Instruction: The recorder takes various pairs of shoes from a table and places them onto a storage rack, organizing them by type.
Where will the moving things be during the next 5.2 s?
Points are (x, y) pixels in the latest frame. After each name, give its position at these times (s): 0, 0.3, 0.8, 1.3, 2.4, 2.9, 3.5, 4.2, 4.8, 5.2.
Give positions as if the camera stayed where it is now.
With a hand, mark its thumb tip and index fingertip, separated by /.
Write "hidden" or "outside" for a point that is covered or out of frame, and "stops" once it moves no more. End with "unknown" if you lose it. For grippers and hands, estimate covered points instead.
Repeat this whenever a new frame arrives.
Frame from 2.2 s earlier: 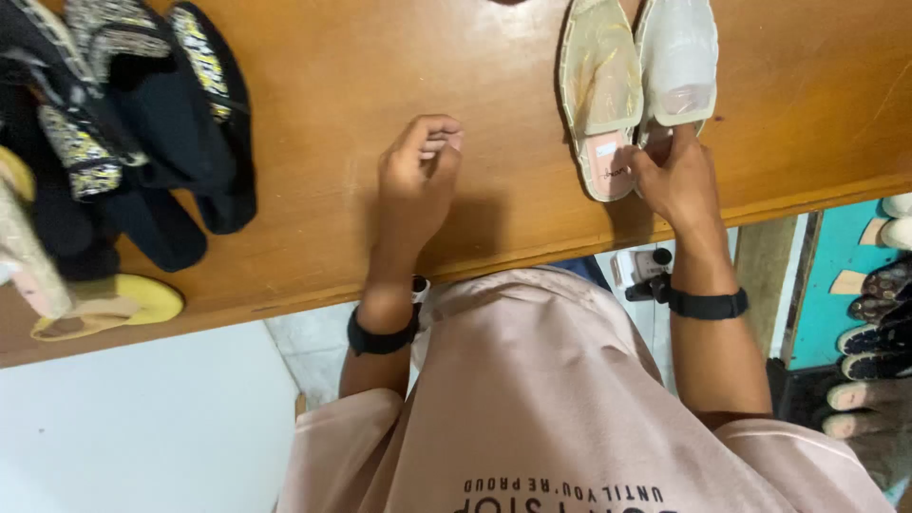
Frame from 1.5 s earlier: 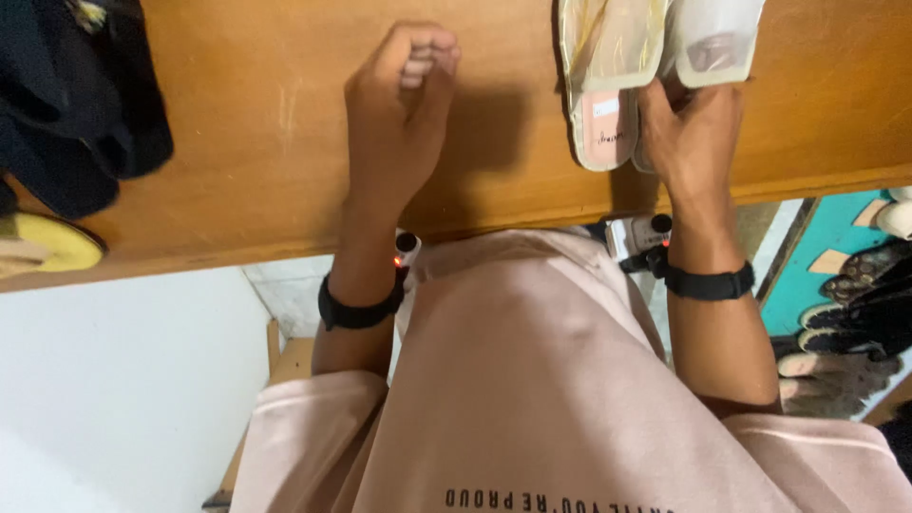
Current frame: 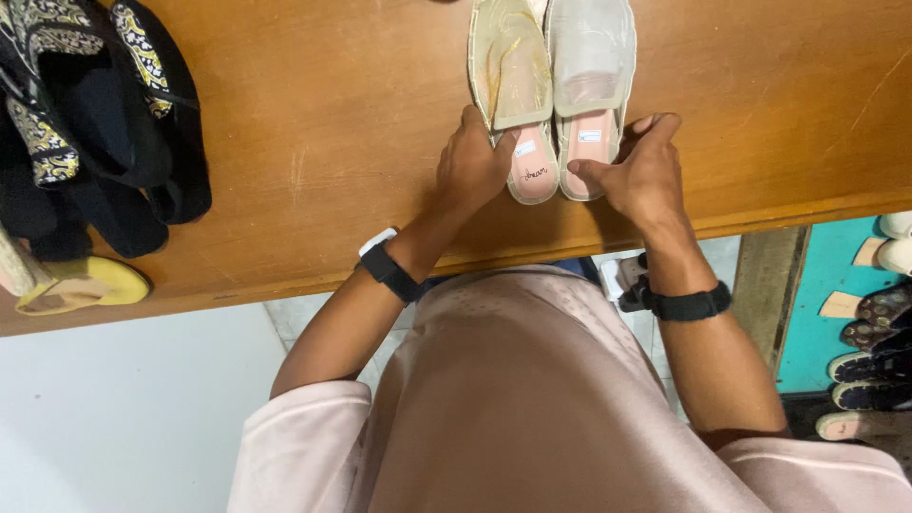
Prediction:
beige mesh mule: (514, 86) (522, 89) (595, 128) (655, 269) outside outside outside outside outside outside
white mesh mule: (590, 83) (595, 80) (681, 141) (751, 339) outside outside outside outside outside outside
left hand: (515, 131)/(481, 124) (527, 159)/(495, 131) (551, 216)/(551, 150) (575, 342)/(600, 256) outside outside outside outside outside (756, 511)/(754, 495)
right hand: (575, 165)/(642, 131) (591, 166)/(613, 140) (636, 242)/(654, 205) (639, 376)/(670, 335) outside outside outside outside outside outside

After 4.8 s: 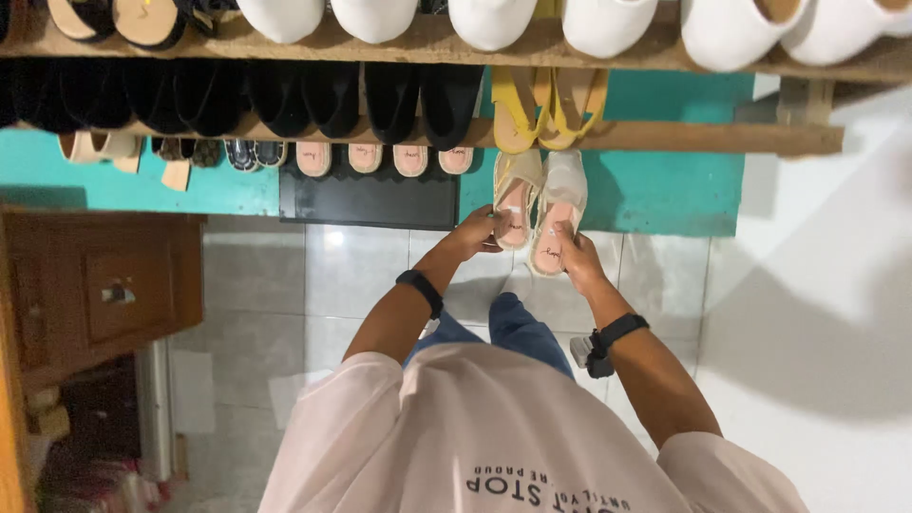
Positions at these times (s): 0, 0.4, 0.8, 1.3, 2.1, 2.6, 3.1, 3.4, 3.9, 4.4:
beige mesh mule: (514, 195) (502, 183) (504, 182) (509, 186) (515, 167) hidden hidden hidden hidden (510, 157)
white mesh mule: (560, 207) (559, 195) (557, 189) (557, 184) (547, 160) stops
left hand: (507, 218)/(506, 213) (506, 209)/(493, 205) (508, 201)/(485, 192) (523, 240)/(490, 196) (524, 176)/(494, 150) (525, 156)/(509, 141) (523, 160)/(510, 146) (522, 159)/(506, 140) (519, 157)/(505, 139) (514, 162)/(495, 147)
right hand: (558, 224)/(550, 240) (556, 219)/(568, 213) (547, 230)/(578, 206) (532, 229)/(577, 200) (533, 166)/(553, 142) (535, 161)/(558, 141) (532, 154)/(544, 144) (541, 150)/(545, 142) (546, 156)/(555, 142) (533, 157)/(547, 136)

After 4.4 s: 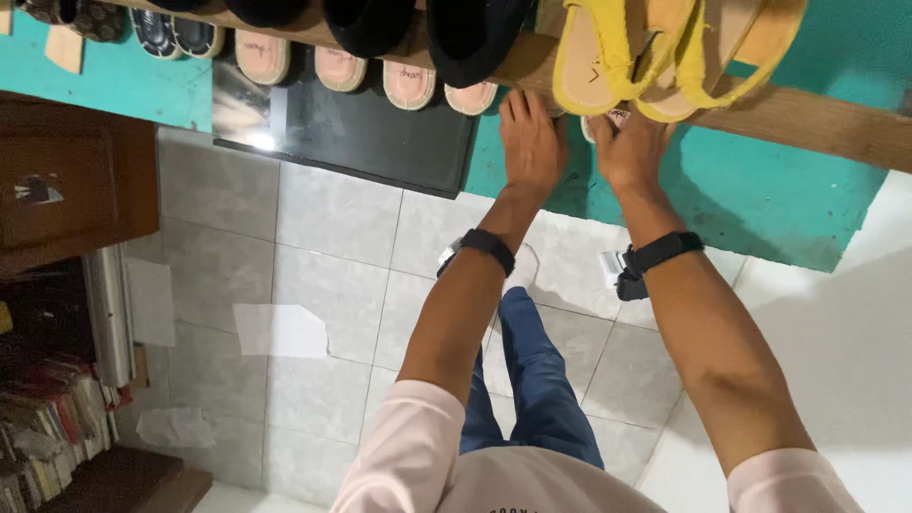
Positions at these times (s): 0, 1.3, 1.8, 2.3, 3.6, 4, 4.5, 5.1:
left hand: (555, 116)/(532, 87) (483, 175)/(471, 113) (471, 204)/(448, 155) (263, 316)/(251, 293) outside outside outside outside
right hand: (587, 114)/(616, 84) (589, 185)/(617, 107) (596, 188)/(618, 122) (574, 274)/(579, 248) outside outside outside outside

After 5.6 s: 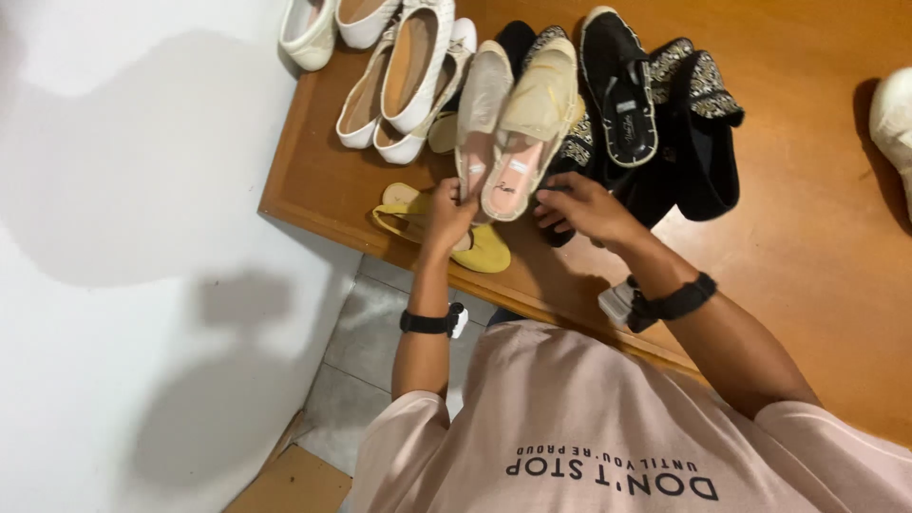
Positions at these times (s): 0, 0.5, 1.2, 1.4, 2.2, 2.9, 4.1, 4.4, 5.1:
off-white mesh mule: (480, 121) (487, 150) (776, 228) (891, 264) (907, 292) (889, 297) stops
beige mesh mule: (530, 131) (576, 144) (852, 261) (866, 281) (886, 290) (884, 292) (894, 273) (886, 286) (863, 324)
white lace-up sneaker: (893, 131) (893, 131) (893, 131) (893, 131) (893, 131) outside outside stops
left hand: (476, 196)/(468, 183) (502, 207)/(477, 201) (685, 288)/(660, 265) (762, 311)/(738, 286) (802, 331)/(778, 287) (795, 324)/(767, 288) (802, 301)/(770, 276) (799, 280)/(768, 270) (783, 295)/(760, 283)
right hand: (547, 192)/(543, 186) (585, 210)/(583, 188) (861, 323)/(854, 307) (873, 340)/(858, 329) outside outside (854, 312)/outside (859, 332)/(902, 296) outside

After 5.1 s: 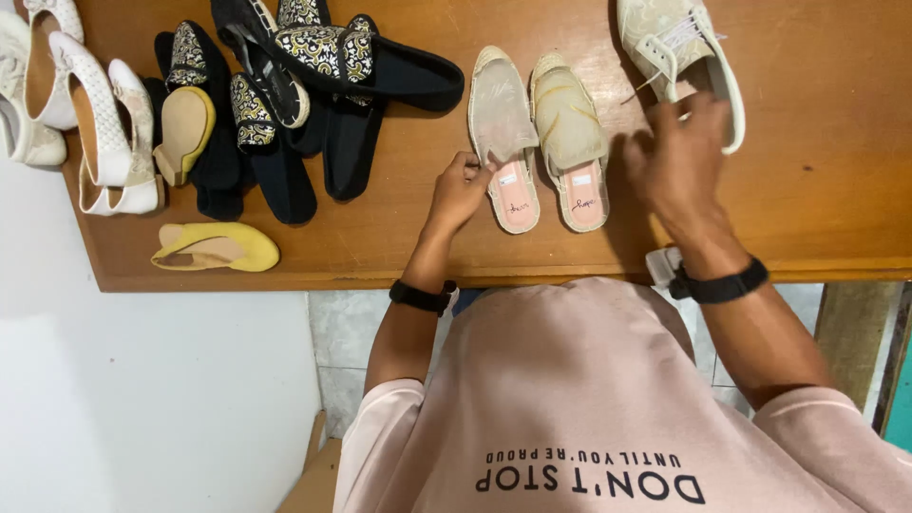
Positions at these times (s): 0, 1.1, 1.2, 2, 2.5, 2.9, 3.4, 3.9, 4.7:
white lace-up sneaker: (681, 60) (544, 77) (535, 78) (393, 72) (484, 40) (644, 5) (709, 10) (705, 28) (775, 96)
white lace-up sneaker: (26, 103) (26, 103) (14, 97) outside outside outside outside (625, 16) (692, 41)
left hand: (492, 168)/(481, 163) (21, 168)/(23, 164) (32, 167)/(18, 162) outside (121, 70)/(90, 48) (459, 42)/(440, 19) (617, 107)/(626, 79) (616, 97)/(602, 42) (645, 125)/(643, 13)

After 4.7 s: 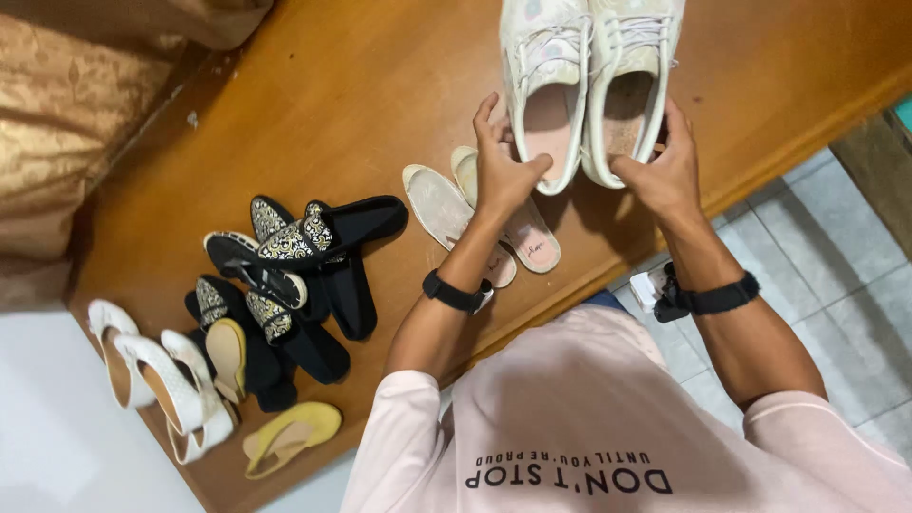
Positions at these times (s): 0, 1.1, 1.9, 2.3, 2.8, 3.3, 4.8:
white lace-up sneaker: (630, 78) (776, 279) outside outside outside outside outside
white lace-up sneaker: (546, 83) (671, 232) outside outside outside outside outside
left hand: (548, 156)/(494, 93) (649, 324)/(626, 250) outside outside outside outside outside
right hand: (613, 159)/(652, 93) (701, 348)/(802, 293) outside outside outside outside outside

